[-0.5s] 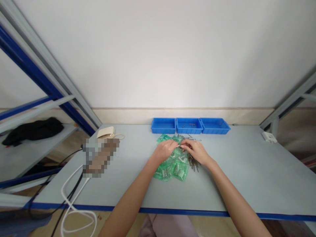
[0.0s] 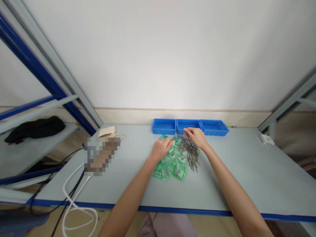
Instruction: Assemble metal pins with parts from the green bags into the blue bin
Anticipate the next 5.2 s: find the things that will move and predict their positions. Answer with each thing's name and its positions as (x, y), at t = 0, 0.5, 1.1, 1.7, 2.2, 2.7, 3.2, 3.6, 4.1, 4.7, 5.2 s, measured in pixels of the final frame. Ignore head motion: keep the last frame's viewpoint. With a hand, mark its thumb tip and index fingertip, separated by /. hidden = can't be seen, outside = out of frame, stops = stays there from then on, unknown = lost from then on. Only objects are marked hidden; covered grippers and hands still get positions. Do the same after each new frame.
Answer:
thin metal pin: hidden hidden (190, 153) (182, 141) (181, 140) (179, 144) (179, 143) (179, 143) (178, 143) stops
right hand: (184, 129)/(184, 136) (192, 157)/(191, 157) (194, 158)/(191, 161) (181, 139)/(182, 140) (182, 139)/(183, 140) (179, 144)/(179, 144) (182, 141)/(180, 145) (180, 143)/(180, 148) (179, 144)/(178, 147) (179, 144)/(178, 146) (179, 146)/(178, 146)

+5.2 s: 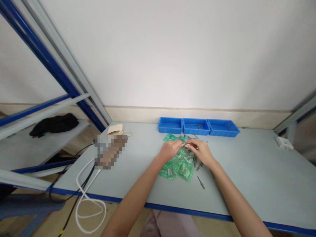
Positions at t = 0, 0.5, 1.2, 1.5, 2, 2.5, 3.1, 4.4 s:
thin metal pin: (185, 145) (185, 144) (185, 142) (192, 123) hidden hidden hidden hidden
thin metal pin: (201, 182) (201, 182) (201, 182) (201, 182) (200, 179) (196, 166) (185, 138) (184, 143)
left hand: (183, 144)/(181, 147) (183, 144)/(182, 145) (179, 141)/(175, 148) (176, 138)/(173, 148) (180, 141)/(176, 148) (180, 142)/(176, 148) (182, 144)/(184, 142) (182, 143)/(179, 145)
right hand: (185, 146)/(185, 145) (186, 145)/(190, 154) (185, 140)/(187, 151) (190, 118)/(193, 132) (203, 180)/(204, 181) (199, 169)/(197, 172) (184, 139)/(185, 137) (185, 144)/(185, 149)

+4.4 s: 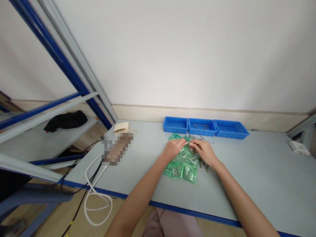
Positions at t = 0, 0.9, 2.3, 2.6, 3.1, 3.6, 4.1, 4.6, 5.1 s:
thin metal pin: hidden hidden hidden (202, 160) (198, 145) (191, 143) stops
left hand: (187, 143)/(184, 145) (188, 144)/(185, 144) (186, 142)/(182, 149) (185, 141)/(181, 148) (190, 147)/(189, 140) (188, 145)/(186, 145) stops
right hand: (190, 144)/(190, 149) (191, 143)/(193, 151) (203, 164)/(203, 161) (205, 162)/(204, 162) (201, 146)/(199, 147) (192, 142)/(190, 143) (190, 143)/(189, 145) (192, 142)/(192, 149) (191, 144)/(191, 149)

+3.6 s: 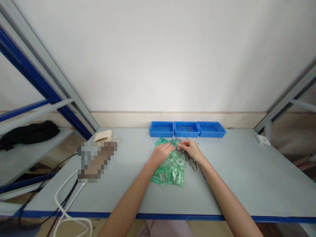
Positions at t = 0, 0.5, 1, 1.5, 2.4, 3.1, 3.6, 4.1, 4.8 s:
thin metal pin: (177, 146) (176, 147) (177, 147) (176, 148) (177, 147) (177, 146) (175, 144) (180, 132) hidden
left hand: (174, 149)/(173, 149) (174, 148)/(172, 149) (174, 148)/(172, 148) (174, 149)/(171, 150) (174, 148)/(174, 148) (174, 147)/(173, 148) (172, 145)/(169, 149) (167, 142)/(165, 149) (176, 149)/(174, 139)
right hand: (178, 145)/(177, 147) (177, 147)/(176, 149) (178, 146)/(178, 152) (177, 148)/(178, 153) (177, 143)/(180, 153) (178, 144)/(178, 157) (175, 143)/(175, 148) (183, 141)/(179, 138) (179, 141)/(179, 141)

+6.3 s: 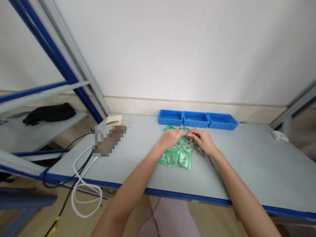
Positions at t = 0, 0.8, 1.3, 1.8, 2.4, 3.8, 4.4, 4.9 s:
thin metal pin: (187, 134) (188, 133) (191, 127) hidden hidden hidden hidden hidden
thin metal pin: hidden hidden hidden (192, 131) (187, 133) (187, 135) (190, 136) (188, 133)
left hand: (184, 134)/(180, 136) (186, 136)/(183, 136) (183, 132)/(181, 128) (182, 131)/(177, 133) (184, 137)/(184, 134) (183, 136)/(180, 136) (182, 136)/(185, 135) (186, 135)/(183, 136)
right hand: (188, 135)/(188, 139) (189, 132)/(191, 141) (191, 124)/(193, 134) (192, 133)/(191, 132) (187, 135)/(187, 132) (188, 135)/(189, 142) (189, 136)/(194, 147) (189, 133)/(190, 140)

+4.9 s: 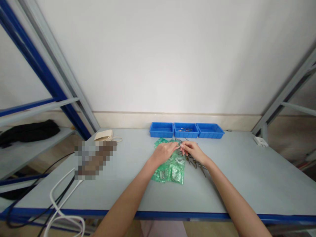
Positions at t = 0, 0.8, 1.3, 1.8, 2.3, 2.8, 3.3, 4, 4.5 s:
thin metal pin: (180, 145) (180, 145) (182, 127) hidden hidden hidden hidden hidden hidden
thin metal pin: hidden hidden hidden (187, 146) (181, 148) stops
left hand: (177, 148)/(175, 148) (177, 147)/(174, 149) (167, 139)/(165, 145) (170, 142)/(167, 146) (178, 151)/(177, 147) (179, 151)/(174, 153) stops
right hand: (180, 145)/(182, 152) (181, 143)/(181, 153) (183, 122)/(182, 132) (188, 149)/(187, 149) (182, 146)/(182, 149) (179, 151)/(180, 153) stops

